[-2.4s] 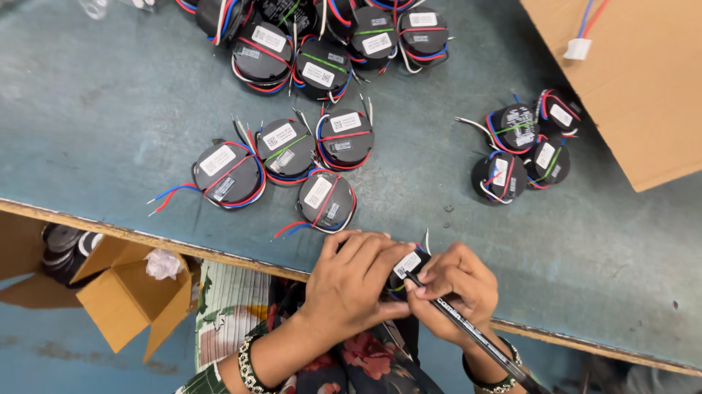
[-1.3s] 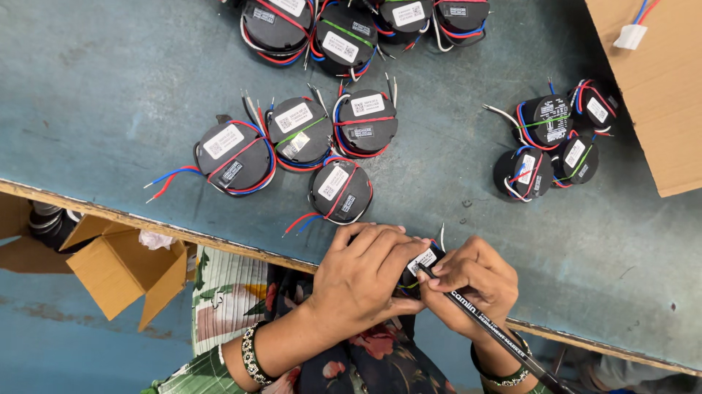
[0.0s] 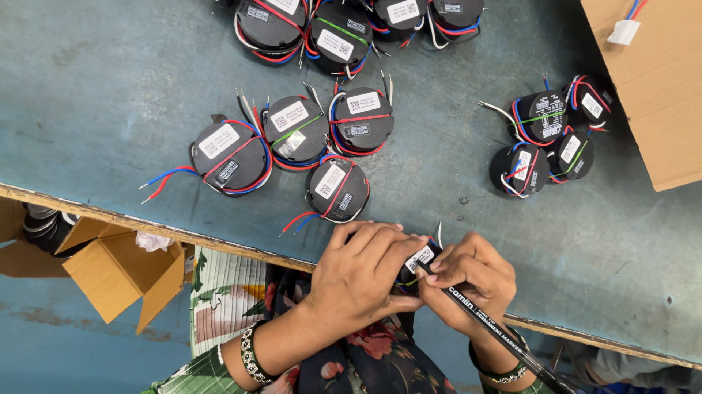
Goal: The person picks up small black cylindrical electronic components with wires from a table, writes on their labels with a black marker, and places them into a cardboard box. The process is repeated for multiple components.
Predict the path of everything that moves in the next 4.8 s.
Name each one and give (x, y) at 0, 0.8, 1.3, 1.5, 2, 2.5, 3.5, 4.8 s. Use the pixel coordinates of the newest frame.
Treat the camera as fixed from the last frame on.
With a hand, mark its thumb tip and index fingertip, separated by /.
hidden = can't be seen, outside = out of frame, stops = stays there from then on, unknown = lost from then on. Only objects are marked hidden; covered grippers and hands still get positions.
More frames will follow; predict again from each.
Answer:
black permanent marker: (494, 328) (495, 330) (493, 330) (494, 329) (496, 328) (495, 326) (501, 330) (556, 368)
black round component with yellow-green band: (416, 267) (418, 267) (418, 268) (418, 269) (418, 269) (418, 269) (419, 270) (542, 208)
left hand: (424, 295)/(421, 237) (426, 303)/(423, 238) (426, 300)/(423, 238) (427, 301)/(424, 238) (426, 306)/(422, 238) (425, 305)/(422, 238) (428, 305)/(423, 239) (375, 250)/(355, 188)
right hand: (419, 270)/(439, 281) (425, 270)/(446, 282) (423, 270)/(443, 281) (423, 271)/(443, 282) (427, 268)/(446, 280) (427, 270)/(444, 278) (429, 271)/(447, 280) (511, 298)/(531, 306)

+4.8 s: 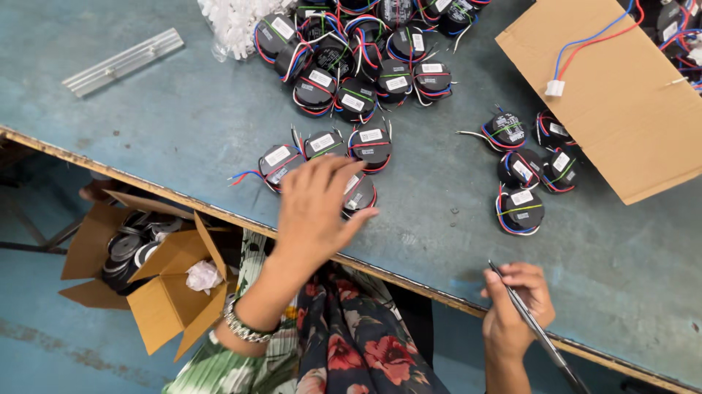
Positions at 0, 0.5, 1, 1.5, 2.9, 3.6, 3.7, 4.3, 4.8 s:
black permanent marker: (535, 326) (475, 278) (463, 272) stops
black round component with red band: (356, 194) (401, 231) (398, 238) stops
left hand: (375, 215)/(359, 167) (400, 256)/(390, 197) (390, 263)/(389, 206) stops
right hand: (492, 274)/(506, 275) (417, 242)/(429, 241) (406, 243)/(420, 245) (402, 244)/(416, 245) (405, 243)/(417, 245) stops

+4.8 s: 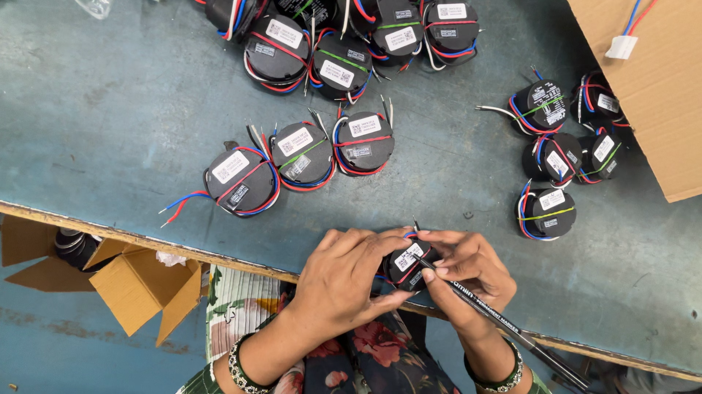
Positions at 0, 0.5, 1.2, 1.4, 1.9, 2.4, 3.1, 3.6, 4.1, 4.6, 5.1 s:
black permanent marker: (499, 321) (500, 323) (519, 322) (510, 329) (508, 331) (500, 321) (498, 320) (504, 323) (535, 346) (553, 365) (535, 345)
black round component with red band: (411, 265) (412, 266) (407, 268) (407, 261) (406, 267) (407, 264) (407, 264) (407, 265) (415, 231) (511, 157) (511, 157)
black round component with red band: (364, 141) (364, 141) (364, 141) (364, 141) (364, 141) (364, 141) (364, 141) (364, 141) (364, 141) (364, 141) (390, 256)
left hand: (406, 300)/(403, 239) (408, 300)/(403, 240) (406, 312)/(408, 244) (401, 304)/(404, 238) (405, 308)/(407, 244) (402, 300)/(405, 234) (404, 303)/(406, 235) (403, 305)/(406, 236) (418, 267)/(413, 207) (423, 217)/(425, 170) (401, 292)/(388, 232)
right hand: (426, 268)/(442, 276) (426, 270)/(442, 278) (509, 287)/(486, 264) (455, 263)/(461, 253) (421, 273)/(438, 280) (415, 264)/(436, 272) (415, 266)/(432, 271) (426, 268)/(443, 275) (480, 278)/(497, 292) (489, 289)/(510, 305) (466, 268)/(486, 280)

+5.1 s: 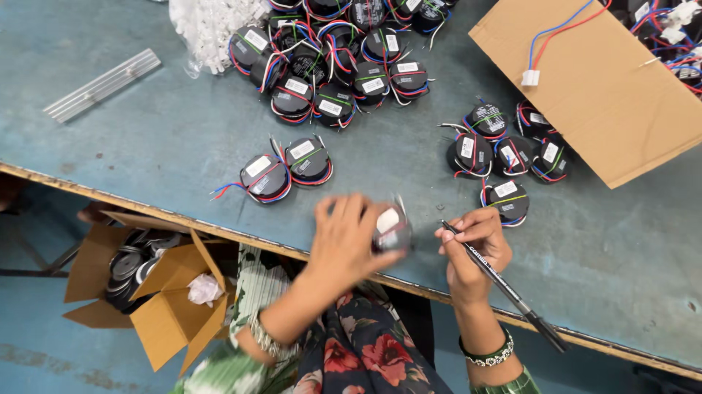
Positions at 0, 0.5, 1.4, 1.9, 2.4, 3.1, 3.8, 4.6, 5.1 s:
black permanent marker: (502, 286) (470, 296) (456, 283) (456, 287) (456, 285) (460, 282) stops
black round component with red band: (389, 228) (385, 251) stops
left hand: (399, 258)/(386, 205) (392, 280)/(382, 225) (396, 282)/(382, 227) (395, 281)/(381, 228) (396, 283)/(382, 227) (398, 282)/(381, 228) stops
right hand: (446, 232)/(460, 239) (394, 260)/(412, 262) (391, 269)/(407, 266) (392, 271)/(408, 268) (393, 268)/(408, 266) (395, 263)/(411, 264) stops

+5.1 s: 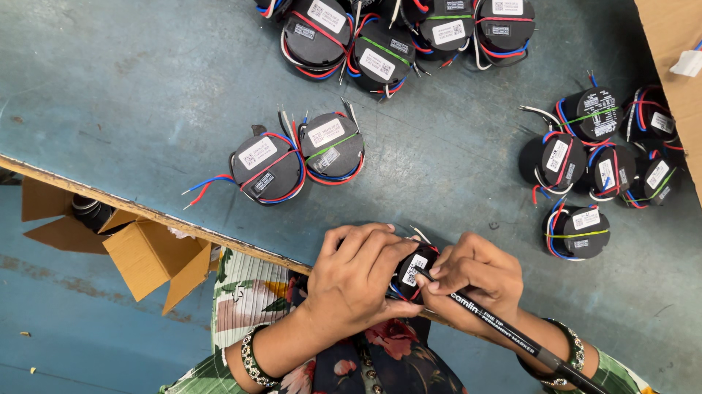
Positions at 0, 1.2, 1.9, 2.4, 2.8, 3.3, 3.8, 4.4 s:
black permanent marker: (508, 331) outside (508, 377) (515, 377) (530, 381) (559, 363) (544, 364) (536, 379)
black round component with red band: (414, 271) (445, 232) (542, 179) stops
black round component with red band: (505, 23) (505, 23) (505, 23) (465, 147) (430, 258) (399, 305) (398, 314) (413, 311)
black round component with green band: hidden outside (499, 63) (490, 118) (446, 176) (434, 184) stops
left hand: (426, 313)/(408, 241) (446, 273)/(449, 202) (553, 40)/outside (501, 180)/(490, 125) (435, 292)/(463, 237) (374, 364)/(378, 270) (414, 352)/(417, 270) (407, 348)/(431, 270)
right hand: (417, 279)/(440, 286) (410, 346)/(437, 356) (418, 337)/(445, 345) (423, 338)/(449, 347) (425, 334)/(453, 345) (442, 304)/(471, 318) (433, 300)/(458, 311) (428, 307)/(452, 319)

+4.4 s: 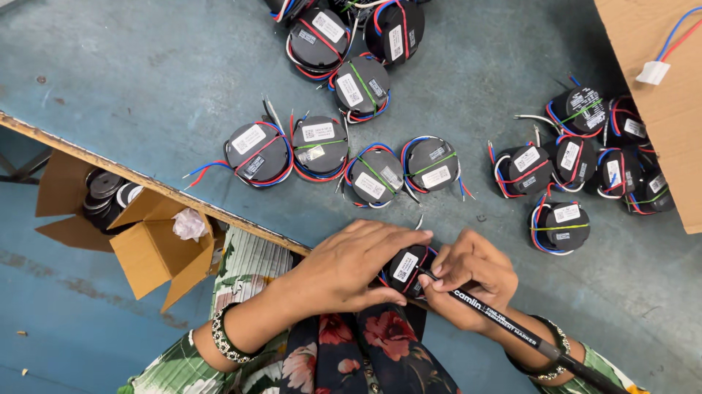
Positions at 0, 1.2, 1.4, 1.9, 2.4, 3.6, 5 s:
black permanent marker: (520, 333) (471, 321) (472, 321) (476, 320) (477, 321) (484, 320) (487, 316)
right hand: (423, 274)/(445, 284) (406, 286)/(422, 289) (406, 283)/(423, 287) (410, 282)/(430, 288) (409, 283)/(428, 288) (412, 280)/(430, 284) (413, 275)/(434, 280)

